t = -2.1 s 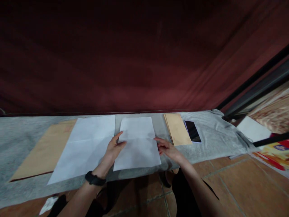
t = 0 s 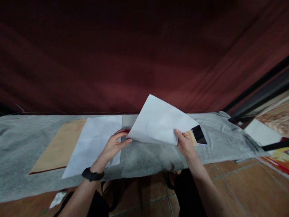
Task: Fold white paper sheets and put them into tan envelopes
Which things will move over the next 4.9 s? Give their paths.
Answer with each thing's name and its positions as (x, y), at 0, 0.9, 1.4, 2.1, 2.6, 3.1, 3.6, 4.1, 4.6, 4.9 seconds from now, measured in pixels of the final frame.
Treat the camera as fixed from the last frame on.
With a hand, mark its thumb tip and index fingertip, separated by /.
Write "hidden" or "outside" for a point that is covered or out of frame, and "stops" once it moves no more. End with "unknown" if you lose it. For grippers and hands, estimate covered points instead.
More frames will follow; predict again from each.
small white paper sheet: (159, 122) (144, 139) (143, 146) (143, 140) (142, 137) stops
left hand: (131, 140)/(130, 136) (124, 147)/(126, 141) (124, 175)/(135, 156) (132, 144)/(132, 147) (130, 135)/(127, 140) (129, 136)/(127, 137) (129, 135)/(126, 135) (135, 134)/(132, 129) (146, 139)/(141, 130) (142, 139)/(136, 130)
right hand: (175, 130)/(172, 127) (159, 155)/(152, 149) (160, 157)/(156, 157) (159, 140)/(160, 146) (156, 135)/(158, 136) (156, 132)/(159, 130) (143, 138)/(143, 130) (142, 140)/(143, 131) (145, 139)/(144, 131) (149, 137)/(149, 130)

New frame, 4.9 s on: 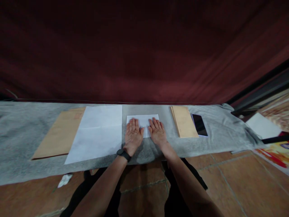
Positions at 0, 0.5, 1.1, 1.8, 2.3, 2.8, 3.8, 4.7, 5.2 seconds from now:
small white paper sheet: (144, 126) (143, 126) (144, 125) (144, 126) (144, 126) (144, 126) (144, 126) (152, 119) (147, 113)
left hand: (142, 129)/(137, 120) (137, 129)/(132, 121) (139, 124)/(137, 117) (139, 123)/(136, 116) (136, 125)/(131, 117) (145, 132)/(144, 123) (137, 130)/(134, 122) (146, 133)/(145, 120) (138, 119)/(139, 118)
right hand: (150, 128)/(150, 120) (159, 126)/(161, 120) (142, 124)/(141, 120) (146, 122)/(148, 116) (154, 124)/(157, 117) (152, 126)/(153, 119) (158, 130)/(160, 122) (161, 125)/(162, 124) (166, 120)/(165, 117)

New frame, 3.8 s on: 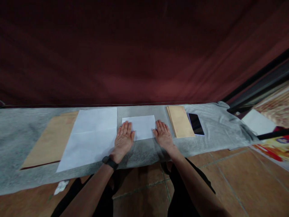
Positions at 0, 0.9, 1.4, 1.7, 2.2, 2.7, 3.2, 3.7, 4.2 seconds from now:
small white paper sheet: (140, 128) (147, 121) (141, 115) (140, 120) (144, 133) stops
left hand: (133, 133)/(130, 124) (142, 135)/(139, 122) (132, 122)/(134, 121) (133, 124)/(132, 121) (131, 135)/(128, 128) (128, 139)/(129, 134) (148, 137)/(147, 127) (143, 134)/(140, 124) (138, 133)/(136, 124)
right hand: (154, 131)/(156, 123) (157, 126)/(158, 125) (161, 122)/(160, 118) (157, 123)/(156, 123) (160, 122)/(160, 118) (140, 141)/(140, 131) (146, 140)/(143, 130) (153, 135)/(154, 126) (157, 134)/(158, 125)

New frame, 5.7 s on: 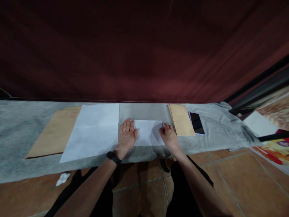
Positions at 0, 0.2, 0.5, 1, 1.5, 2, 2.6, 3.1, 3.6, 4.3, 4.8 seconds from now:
small white paper sheet: (145, 133) (145, 132) (146, 128) (142, 133) (141, 131) (141, 129) (139, 127) stops
left hand: (136, 130)/(133, 121) (136, 130)/(132, 122) (135, 126)/(131, 118) (138, 128)/(140, 121) (144, 151)/(148, 142) (132, 136)/(132, 138) (129, 130)/(128, 131) (129, 127)/(128, 128) (129, 127)/(128, 127) (144, 131)/(140, 122) (141, 131)/(135, 122)

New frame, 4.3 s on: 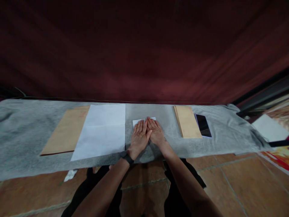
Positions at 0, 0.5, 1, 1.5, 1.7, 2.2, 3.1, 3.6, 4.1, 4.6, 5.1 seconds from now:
small white paper sheet: (145, 125) (145, 126) (145, 125) (145, 127) (145, 127) (151, 121) (146, 132) stops
left hand: (150, 132)/(147, 123) (147, 132)/(141, 122) (146, 132)/(142, 122) (146, 134)/(148, 126) (146, 134)/(148, 126) (149, 130)/(147, 121) (140, 131)/(139, 120) (148, 138)/(144, 128) (145, 139)/(140, 127) (145, 139)/(140, 128) (141, 138)/(137, 127)
right hand: (148, 130)/(146, 122) (156, 125)/(157, 118) (149, 132)/(148, 124) (155, 127)/(156, 120) (157, 126)/(157, 122) (161, 121)/(159, 121) (147, 136)/(147, 127) (152, 135)/(152, 126) (160, 134)/(160, 125) (149, 142)/(147, 132) (155, 137)/(154, 128)

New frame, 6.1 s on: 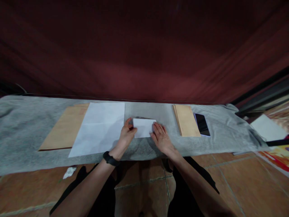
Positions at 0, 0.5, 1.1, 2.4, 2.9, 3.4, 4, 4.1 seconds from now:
small white paper sheet: (144, 128) (157, 119) (147, 129) stops
left hand: (137, 129)/(132, 119) (146, 128)/(140, 119) (138, 128)/(133, 112) (150, 141)/(154, 132) (152, 145)/(157, 137) (152, 146)/(155, 137) (150, 140)/(146, 129) (149, 139)/(146, 129)
right hand: (151, 136)/(152, 125) (160, 124)/(155, 122) (157, 131)/(157, 128) (155, 133)/(154, 125) (158, 130)/(157, 122) (155, 132)/(153, 124) (155, 134)/(157, 125) (155, 134)/(157, 125)

